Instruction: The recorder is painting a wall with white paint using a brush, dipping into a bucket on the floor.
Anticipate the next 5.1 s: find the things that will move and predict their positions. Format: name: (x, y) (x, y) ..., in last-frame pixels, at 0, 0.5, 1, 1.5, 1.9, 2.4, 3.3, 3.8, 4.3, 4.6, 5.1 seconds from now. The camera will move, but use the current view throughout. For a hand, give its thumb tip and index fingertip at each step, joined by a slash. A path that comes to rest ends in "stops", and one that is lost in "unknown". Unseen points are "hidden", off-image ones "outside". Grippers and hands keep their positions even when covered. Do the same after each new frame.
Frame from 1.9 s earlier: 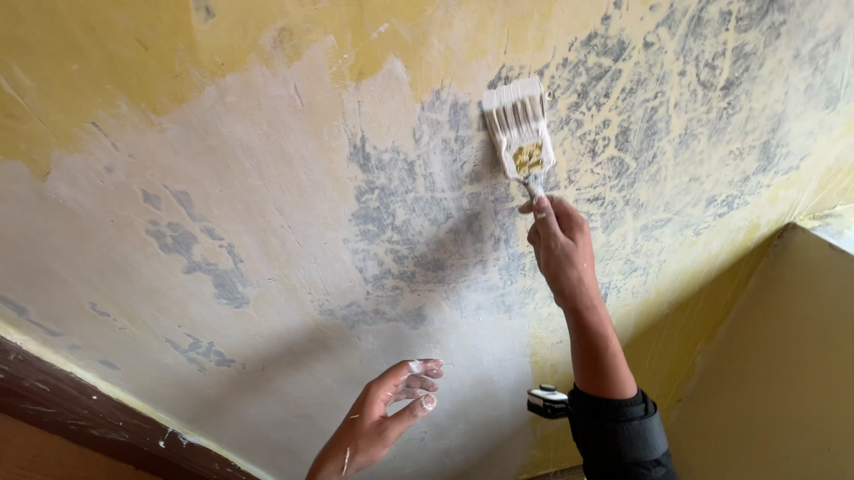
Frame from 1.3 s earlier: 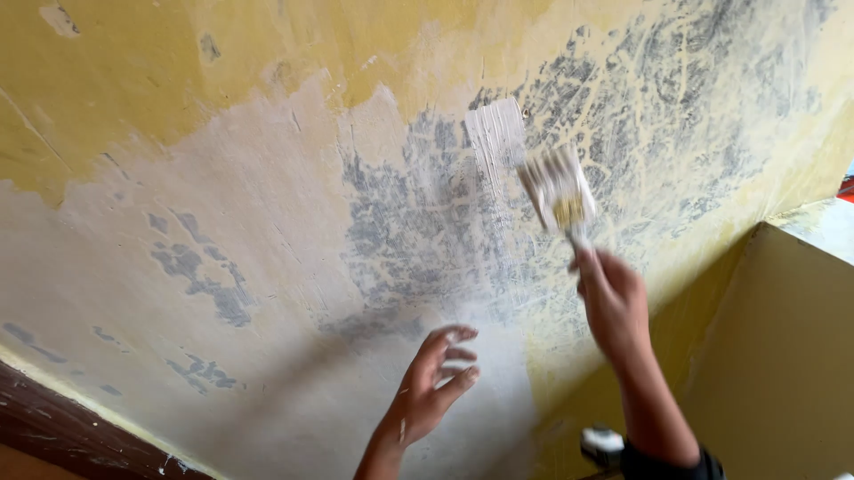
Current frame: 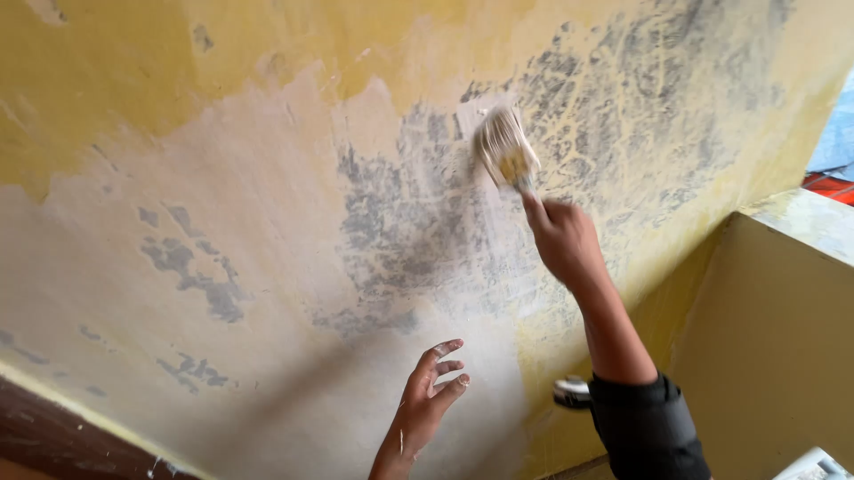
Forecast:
paintbrush with green handle: (512, 163) (530, 328) (489, 88) (530, 302) (506, 252) (491, 103) (523, 212) (538, 372) (528, 295) (547, 378) (516, 175)
left hand: (467, 374)/(460, 340) (476, 381)/(470, 353) (497, 360)/(494, 330) (487, 386)/(488, 359) (513, 347)/(508, 320) (556, 342)/(551, 332) (534, 272)/(535, 273) (509, 312)/(505, 315) (504, 332)/(504, 326) (478, 340)/(477, 332) (501, 336)/(496, 339)
right hand: (529, 195)/(541, 236) (551, 347)/(559, 378) (505, 118)/(514, 167) (548, 324)/(555, 355) (523, 272)/(525, 303) (513, 130)/(513, 126) (542, 243)/(537, 251) (546, 383)/(549, 399) (547, 320)/(543, 324) (555, 389)/(562, 401) (533, 207)/(531, 215)

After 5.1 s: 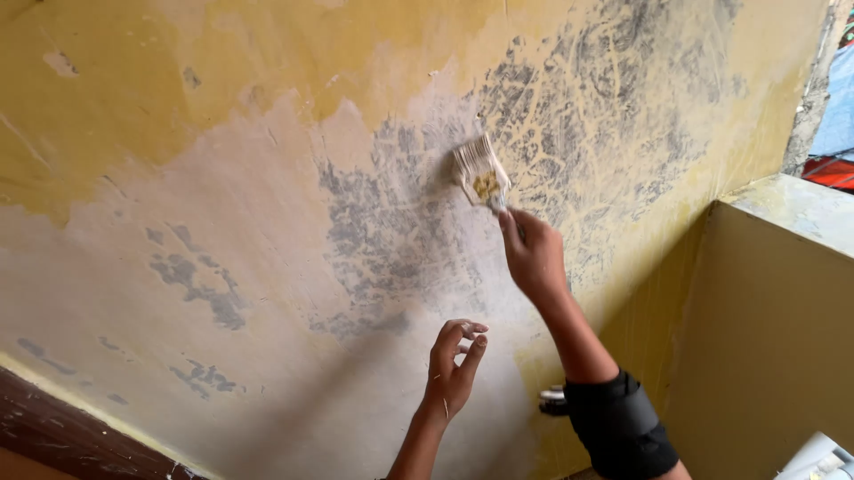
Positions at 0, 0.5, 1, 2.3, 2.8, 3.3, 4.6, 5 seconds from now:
paintbrush with green handle: (487, 185) (518, 347) (514, 299) (476, 222) (438, 135) (440, 152) (613, 386) outside
left hand: (482, 337)/(480, 340) (467, 365)/(470, 362) (458, 381)/(464, 384) (446, 356)/(460, 360) (424, 357)/(442, 358) (419, 360)/(433, 357) (369, 397)/(380, 396) (455, 473)/(462, 474)
right hand: (504, 213)/(505, 221) (533, 365)/(537, 372) (524, 319)/(523, 333) (494, 251)/(495, 257) (459, 167)/(468, 188) (470, 162)/(500, 185) (625, 390)/(640, 389) outside

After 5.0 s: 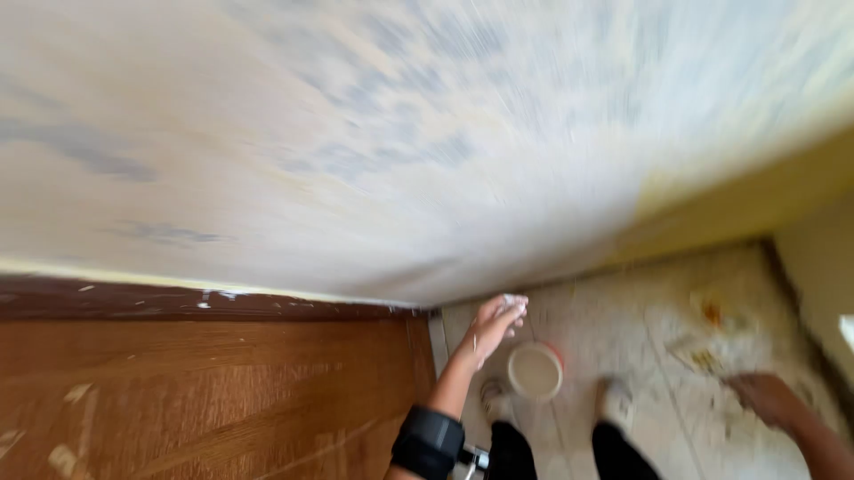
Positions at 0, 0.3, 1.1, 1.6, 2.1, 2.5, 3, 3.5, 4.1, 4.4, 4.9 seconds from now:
paintbrush with green handle: (703, 360) (613, 365) (527, 356) (519, 353) (522, 353) (524, 356) (537, 360) (525, 369) (527, 372) (520, 365) (546, 368)
left hand: (517, 307)/(525, 303) (507, 340)/(510, 340) (504, 364)/(503, 358) (496, 356)/(503, 355) (499, 352)/(510, 349) (498, 360)/(510, 358) (508, 369)/(526, 376) (510, 365)/(525, 370) (505, 371)/(514, 378) (491, 375)/(497, 381) (408, 335)/(421, 333)
right hand: (727, 378)/(727, 386) (622, 378)/(625, 387) (531, 364)/(534, 364) (519, 354)/(522, 356) (526, 357)/(530, 357) (532, 359)/(537, 358) (545, 367)/(547, 366) (531, 370)/(533, 368) (538, 370)/(545, 368) (535, 360)/(541, 370) (578, 405)/(564, 412)

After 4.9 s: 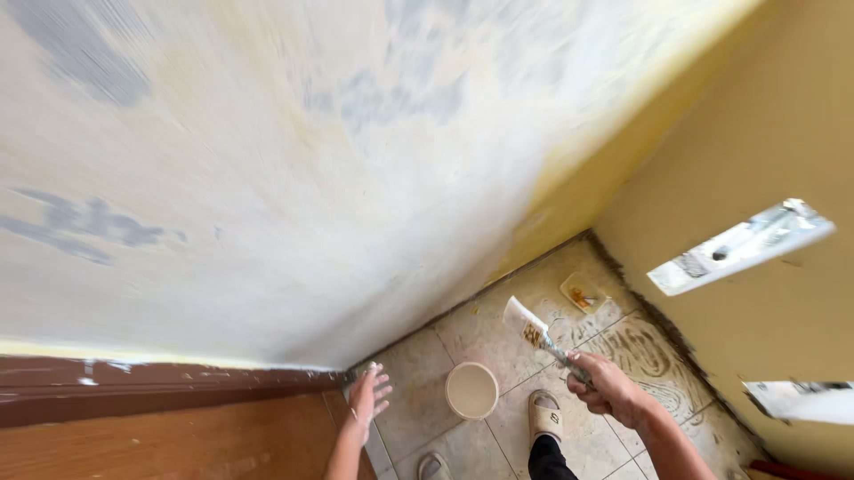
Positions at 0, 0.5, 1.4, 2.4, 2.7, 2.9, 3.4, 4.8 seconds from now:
paintbrush with green handle: (535, 335) (626, 254) outside hidden outside (632, 136) outside outside
left hand: (372, 368)/(380, 368) (409, 291)/(426, 287) outside/(703, 7) outside outside outside outside (778, 31)/(742, 52)
right hand: (575, 355)/(564, 368) (666, 297)/(653, 304) outside outside outside/(725, 53) (653, 139)/(657, 166) outside outside

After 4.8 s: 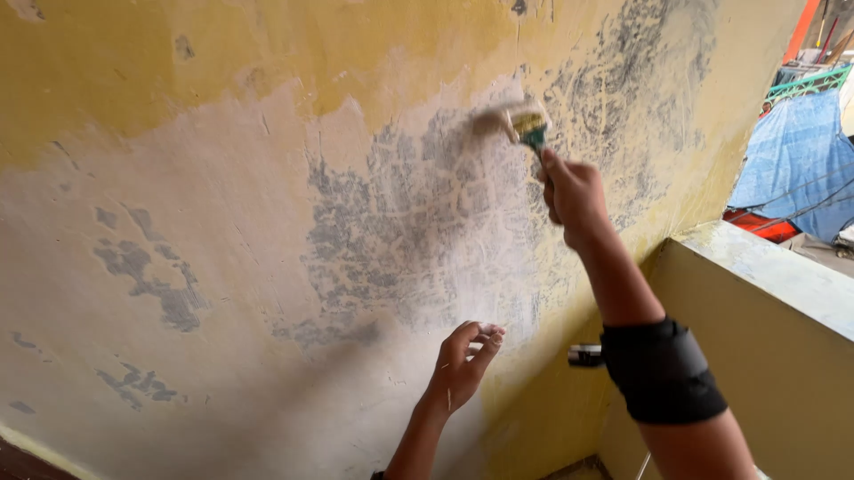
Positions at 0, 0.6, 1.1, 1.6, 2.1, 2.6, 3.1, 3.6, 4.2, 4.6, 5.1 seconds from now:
paintbrush with green handle: (528, 127) (538, 352) (510, 289) (495, 104) (520, 354) (498, 200) (499, 218) (532, 265) (548, 182) (553, 358) (581, 63)
left hand: (497, 336)/(497, 340) (503, 344)/(504, 345) (491, 347)/(490, 338) (485, 337)/(488, 332) (474, 358)/(484, 354) (459, 350)/(473, 358) (478, 352)/(487, 356) (474, 359)/(486, 362) (522, 355)/(532, 355) (522, 370)/(532, 367) (492, 367)/(502, 365)
right hand: (551, 153)/(542, 182) (550, 365)/(553, 393) (530, 303)/(530, 336) (514, 138)/(517, 184) (531, 370)/(542, 391) (524, 218)/(552, 245) (528, 241)/(547, 265) (554, 273)/(573, 296) (571, 206)/(586, 224) (573, 372)/(579, 383) (603, 98)/(616, 132)

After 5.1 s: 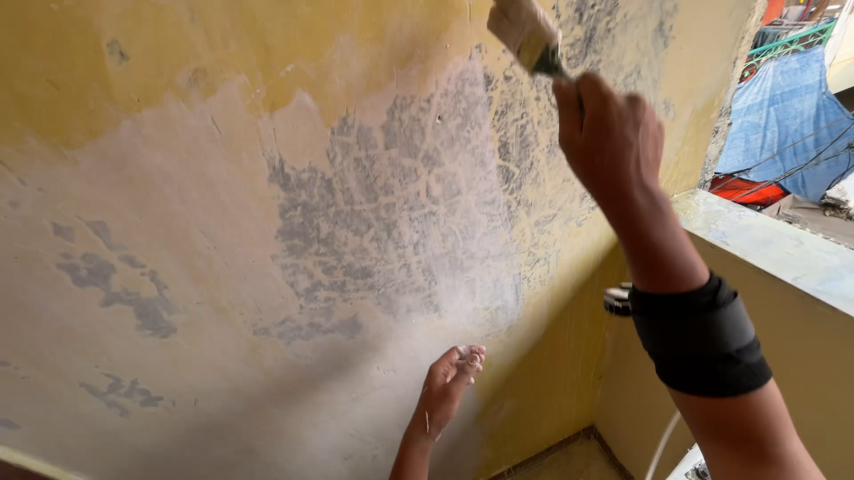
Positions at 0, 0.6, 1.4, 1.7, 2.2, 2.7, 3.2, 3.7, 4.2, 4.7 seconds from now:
paintbrush with green handle: (536, 47) (526, 334) outside outside outside outside outside outside outside outside
left hand: (473, 359)/(484, 356) (412, 406)/(415, 401) outside outside outside outside outside outside outside outside
right hand: (561, 82)/(578, 115) (538, 350)/(550, 363) outside outside outside outside outside outside outside outside

